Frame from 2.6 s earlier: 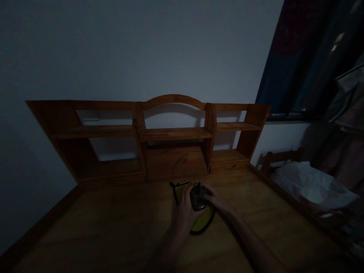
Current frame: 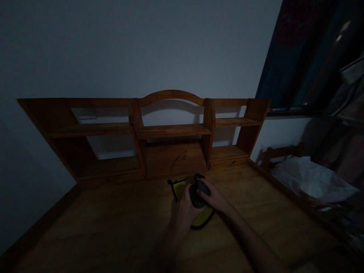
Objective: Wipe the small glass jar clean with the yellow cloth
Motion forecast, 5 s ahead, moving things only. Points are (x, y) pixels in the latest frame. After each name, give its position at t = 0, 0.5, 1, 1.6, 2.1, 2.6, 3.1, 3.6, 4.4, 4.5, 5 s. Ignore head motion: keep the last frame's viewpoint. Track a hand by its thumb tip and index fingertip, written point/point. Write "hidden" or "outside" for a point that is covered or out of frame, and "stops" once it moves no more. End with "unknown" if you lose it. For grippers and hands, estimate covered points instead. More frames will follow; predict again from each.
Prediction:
small glass jar: (196, 196) (191, 191) (191, 193) (193, 195) (195, 196) stops
yellow cloth with black trim: (193, 205) (196, 207) (199, 207) (198, 208) (199, 209) (198, 209) (200, 212) (199, 210) (195, 210) (194, 210) (186, 192)
left hand: (202, 204)/(191, 185) (196, 195)/(186, 181) (193, 196)/(187, 181) (195, 198)/(191, 183) (196, 200)/(194, 184) (195, 204)/(196, 184) (197, 203)/(195, 184) (193, 202)/(196, 184) (189, 202)/(202, 187) (190, 201)/(201, 187) (196, 201)/(196, 182)
right hand: (200, 192)/(197, 180) (201, 185)/(198, 178) (199, 186)/(196, 182) (200, 186)/(196, 178) (199, 188)/(196, 180) (198, 191)/(196, 187) (203, 184)/(196, 188) (202, 195)/(196, 182) unknown

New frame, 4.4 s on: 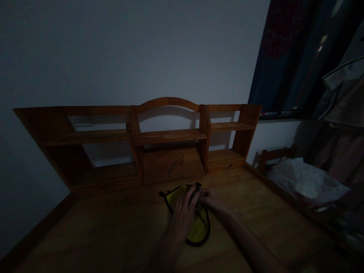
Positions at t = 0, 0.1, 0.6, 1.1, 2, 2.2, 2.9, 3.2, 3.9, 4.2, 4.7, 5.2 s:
yellow cloth with black trim: (193, 216) (192, 216) (183, 198) (184, 200) (183, 199) (183, 200) (192, 211) (193, 212) (187, 204) stops
left hand: (187, 208)/(199, 192) (188, 207)/(199, 191) (194, 206)/(193, 187) (194, 201)/(188, 186) (194, 206)/(192, 187) (195, 205)/(192, 187) (196, 202)/(185, 186) (196, 201)/(187, 187) (196, 205)/(192, 188) stops

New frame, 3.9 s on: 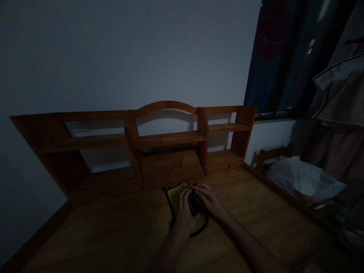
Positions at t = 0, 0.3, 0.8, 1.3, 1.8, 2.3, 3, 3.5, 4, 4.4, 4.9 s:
left hand: (197, 207)/(192, 190) (197, 207)/(193, 191) (197, 207)/(195, 190) (198, 208)/(193, 192) (198, 207)/(193, 191) (197, 207)/(193, 191) (196, 207)/(192, 190) (195, 205)/(189, 189) (193, 202)/(185, 188) (194, 206)/(190, 190) (194, 211)/(193, 188)
right hand: (198, 193)/(192, 186) (197, 194)/(192, 186) (197, 195)/(195, 186) (197, 196)/(193, 188) (196, 196)/(193, 189) (199, 191)/(193, 189) (198, 192)/(195, 189) (197, 195)/(194, 189) (212, 182)/(214, 188) (195, 197)/(194, 192) (198, 196)/(193, 192)

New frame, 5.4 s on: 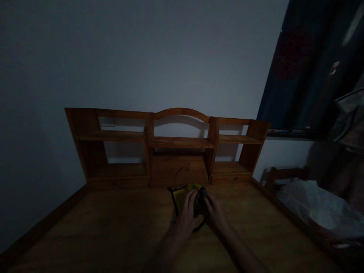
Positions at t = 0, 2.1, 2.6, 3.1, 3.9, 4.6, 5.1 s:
small glass jar: (198, 206) (189, 197) (196, 205) (199, 208) (195, 207) stops
yellow cloth with black trim: (187, 202) (195, 209) (194, 213) (194, 218) (193, 217) (191, 214) (190, 213)
left hand: (199, 211)/(197, 192) (193, 204)/(187, 188) (198, 211)/(196, 195) (199, 213)/(200, 197) (198, 207)/(193, 194) (195, 207)/(192, 193) (194, 207)/(192, 192)

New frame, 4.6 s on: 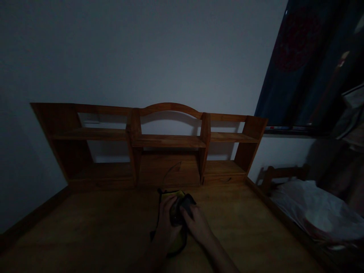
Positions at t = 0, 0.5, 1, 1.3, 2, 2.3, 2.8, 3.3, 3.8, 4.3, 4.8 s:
yellow cloth with black trim: (174, 221) (173, 220) (172, 221) (169, 219) (167, 218) (169, 218) (172, 221) (170, 216) stops
left hand: (179, 214)/(175, 199) (178, 214)/(176, 198) (179, 214)/(177, 198) (180, 214)/(178, 198) (180, 216)/(182, 197) (183, 216)/(180, 197) (182, 213)/(172, 194) (184, 217)/(178, 197) stops
right hand: (183, 207)/(182, 212) (183, 207)/(182, 211) (183, 207)/(182, 212) (182, 208)/(181, 206) (184, 206)/(183, 201) (187, 205)/(183, 203) (187, 204)/(183, 200) (190, 201)/(186, 201) stops

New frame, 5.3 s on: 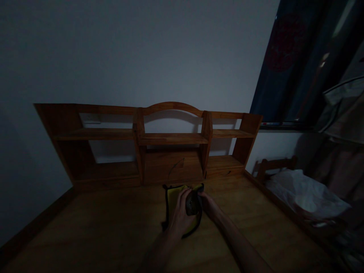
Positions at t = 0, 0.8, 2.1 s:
right hand: (198, 193)/(194, 193) (198, 193)/(195, 193) (194, 202)/(192, 196)

